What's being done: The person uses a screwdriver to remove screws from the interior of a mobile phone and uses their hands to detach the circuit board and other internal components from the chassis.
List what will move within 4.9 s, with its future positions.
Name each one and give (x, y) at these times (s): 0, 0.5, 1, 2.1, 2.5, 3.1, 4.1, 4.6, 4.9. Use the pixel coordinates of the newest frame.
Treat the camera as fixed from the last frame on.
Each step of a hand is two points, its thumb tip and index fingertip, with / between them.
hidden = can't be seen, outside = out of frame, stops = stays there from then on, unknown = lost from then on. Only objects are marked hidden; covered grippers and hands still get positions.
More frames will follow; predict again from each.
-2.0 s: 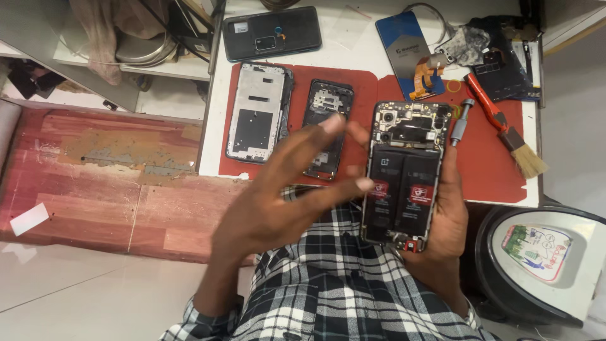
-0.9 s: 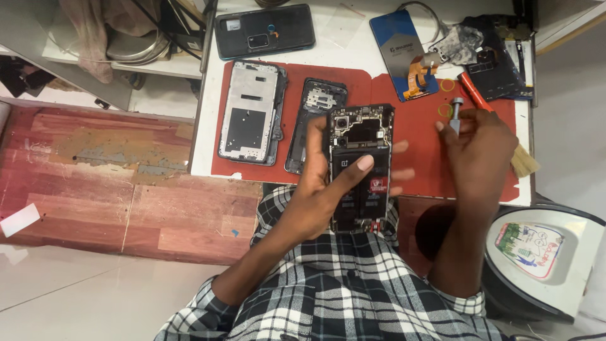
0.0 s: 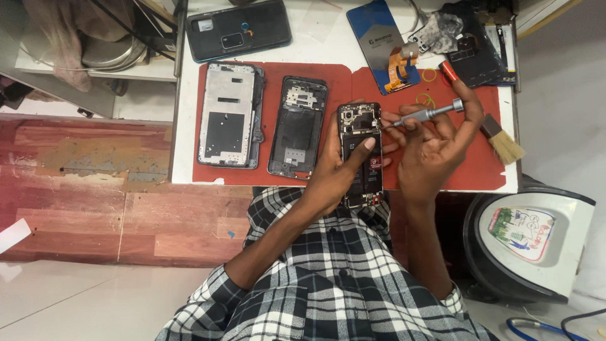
opened phone chassis with battery: (361, 154) (360, 155) (361, 156) (353, 161) (352, 160) (351, 159) (321, 186) (324, 188) (327, 185)
silver precision screwdriver: (423, 116) (420, 118) (407, 122) (399, 135) (404, 125) (428, 121) (341, 104) (400, 102) (429, 117)
phone circuit board: (360, 119) (359, 120) (358, 120) (352, 122) (351, 122) (350, 122) (320, 147) (322, 149) (327, 146)
left hand: (373, 140)/(361, 105) (372, 140)/(358, 104) (371, 140)/(349, 106) (358, 146)/(356, 112) (359, 144)/(353, 111) (357, 144)/(351, 107) (328, 178)/(314, 118) (333, 175)/(326, 124) (339, 172)/(330, 123)
right hand: (411, 112)/(458, 91) (412, 117)/(454, 91) (401, 120)/(422, 100) (399, 132)/(416, 111) (404, 129)/(431, 97) (424, 124)/(484, 99) (332, 108)/(328, 100) (400, 99)/(398, 91) (432, 120)/(432, 106)

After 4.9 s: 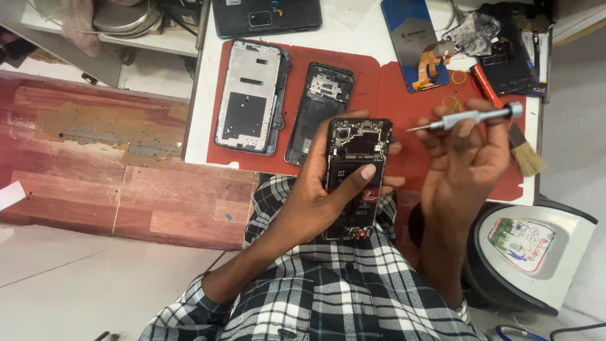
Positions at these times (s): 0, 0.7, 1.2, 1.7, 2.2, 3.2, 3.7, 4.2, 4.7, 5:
opened phone chassis with battery: (356, 179) (354, 182) (356, 184) (356, 184) (360, 186) (363, 186) (360, 184) (421, 134) (429, 121) (433, 122)
silver precision screwdriver: (464, 119) (454, 138) (463, 142) (455, 140) (452, 137) (452, 151) (449, 150) (521, 126) (523, 115) (525, 121)
phone circuit board: (360, 139) (360, 143) (362, 144) (362, 148) (366, 150) (370, 151) (367, 149) (433, 105) (443, 92) (448, 93)
left hand: (371, 167)/(364, 116) (372, 165)/(364, 121) (372, 167)/(365, 122) (376, 172)/(365, 129) (378, 174)/(356, 123) (380, 177)/(353, 121) (379, 170)/(346, 117) (447, 130)/(422, 69) (416, 106)/(411, 75) (421, 110)/(418, 76)
right hand: (469, 123)/(469, 108) (451, 142)/(462, 121) (463, 146)/(477, 130) (449, 143)/(461, 128) (454, 144)/(456, 123) (449, 155)/(462, 138) (455, 155)/(461, 135) (521, 128)/(536, 113) (531, 121)/(538, 103) (531, 126)/(541, 108)

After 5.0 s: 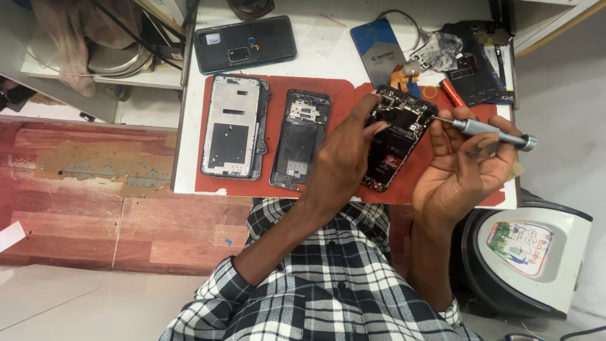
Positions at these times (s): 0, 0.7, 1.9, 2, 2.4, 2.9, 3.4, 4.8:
opened phone chassis with battery: (395, 138) (392, 141) (388, 149) (387, 149) (389, 150) (387, 148) (396, 141) (366, 155)
silver precision screwdriver: (483, 131) (486, 135) (480, 157) (480, 157) (479, 157) (480, 151) (488, 135) (420, 130)
phone circuit board: (404, 112) (401, 118) (399, 132) (398, 132) (393, 138) (394, 141) (399, 140) (329, 127)
left hand: (383, 128)/(376, 98) (372, 124)/(362, 101) (359, 141)/(383, 92) (356, 142)/(380, 95) (357, 148)/(374, 114) (397, 148)/(383, 139) (400, 149)/(398, 128) (356, 149)/(336, 131)
right hand: (487, 135)/(497, 117) (489, 143)/(496, 127) (484, 165)/(491, 148) (483, 167)/(489, 148) (482, 166)/(491, 147) (485, 160)/(496, 139) (498, 138)/(504, 123) (381, 192)/(386, 173)

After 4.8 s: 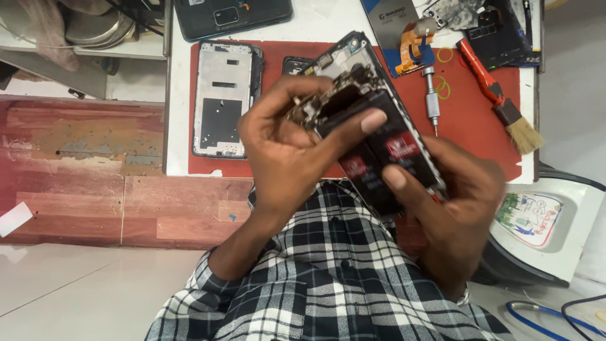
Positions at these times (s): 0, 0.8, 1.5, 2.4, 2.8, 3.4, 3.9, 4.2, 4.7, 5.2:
opened phone chassis with battery: (374, 130) (388, 175) (401, 181) (404, 206) (403, 209) (401, 207) (403, 205) (403, 205) (407, 197) (404, 190)
phone circuit board: (331, 99) (324, 145) (332, 161) (328, 186) (331, 189) (332, 187) (332, 187) (333, 187) (334, 176) (336, 172)
left hand: (362, 124)/(339, 102) (365, 159)/(326, 133) (364, 168)/(328, 146) (377, 196)/(337, 166) (381, 198)/(336, 160) (385, 197)/(338, 162) (388, 195)/(340, 164) (387, 194)/(339, 162) (382, 188)/(341, 159) (382, 181)/(342, 154)
right hand: (390, 172)/(397, 149) (431, 204)/(424, 163) (431, 215)/(438, 172) (422, 248)/(443, 203) (420, 242)/(439, 201) (421, 240)/(444, 197) (422, 237)/(446, 195) (426, 236)/(452, 196) (423, 243)/(435, 186) (430, 248)/(433, 180)

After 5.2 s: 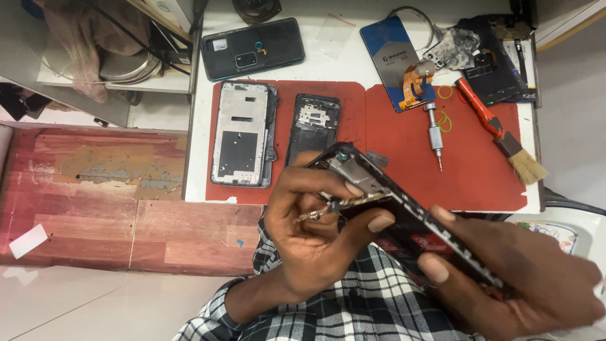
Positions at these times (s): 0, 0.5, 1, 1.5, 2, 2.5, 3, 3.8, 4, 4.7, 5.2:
opened phone chassis with battery: (405, 220) (385, 177) (381, 178) (382, 186) (379, 185) (381, 183) (388, 180) (372, 174) (372, 173) (361, 170) (361, 170)
phone circuit board: (343, 205) (361, 141) (370, 150) (379, 156) (377, 154) (387, 147) (397, 150) (385, 138) (385, 139) (376, 137) (378, 136)
left hand: (385, 214)/(348, 189) (321, 154)/(340, 120) (340, 157)/(347, 111) (350, 169)/(359, 121) (350, 168)/(343, 108) (359, 175)/(355, 122) (368, 182)/(367, 131) (378, 179)/(355, 126) (372, 174)/(347, 133) (364, 172)/(346, 132) (361, 172)/(341, 129)
right hand: (433, 276)/(434, 210) (420, 201)/(422, 172) (426, 181)/(410, 157) (388, 148)/(389, 118) (388, 150)/(393, 123) (389, 155)/(402, 110) (376, 163)/(402, 129) (381, 147)/(396, 117) (376, 151)/(393, 126) (370, 146)/(383, 117) (371, 150)/(374, 135)

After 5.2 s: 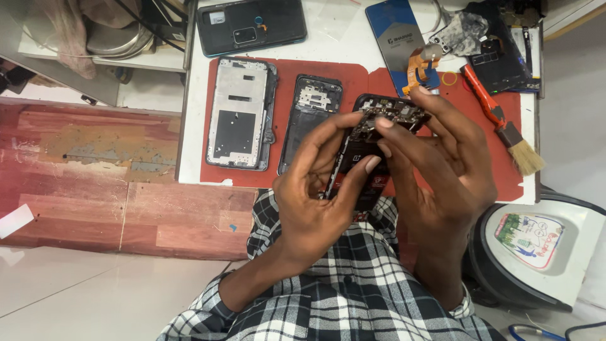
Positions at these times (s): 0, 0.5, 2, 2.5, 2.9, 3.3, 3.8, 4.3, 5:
opened phone chassis with battery: (369, 158) (359, 161) (355, 162) (363, 168) (359, 172) (367, 173) (369, 177) (379, 169) (378, 172)
phone circuit board: (390, 122) (389, 133) (366, 124) (373, 130) (373, 134) (378, 138) (379, 145) (396, 134) (401, 137)
left hand: (369, 161)/(350, 114) (362, 159)/(339, 121) (347, 154)/(339, 113) (353, 156)/(346, 116) (335, 147)/(338, 119) (342, 154)/(342, 125) (344, 154)/(347, 124) (375, 165)/(363, 115) (366, 166)/(362, 125)
right hand: (381, 138)/(386, 121) (370, 154)/(361, 133) (372, 149)/(351, 125) (383, 124)/(372, 103) (385, 133)/(379, 111) (391, 133)/(384, 123) (388, 132)/(386, 128) (420, 125)/(400, 116) (380, 147)/(400, 103)

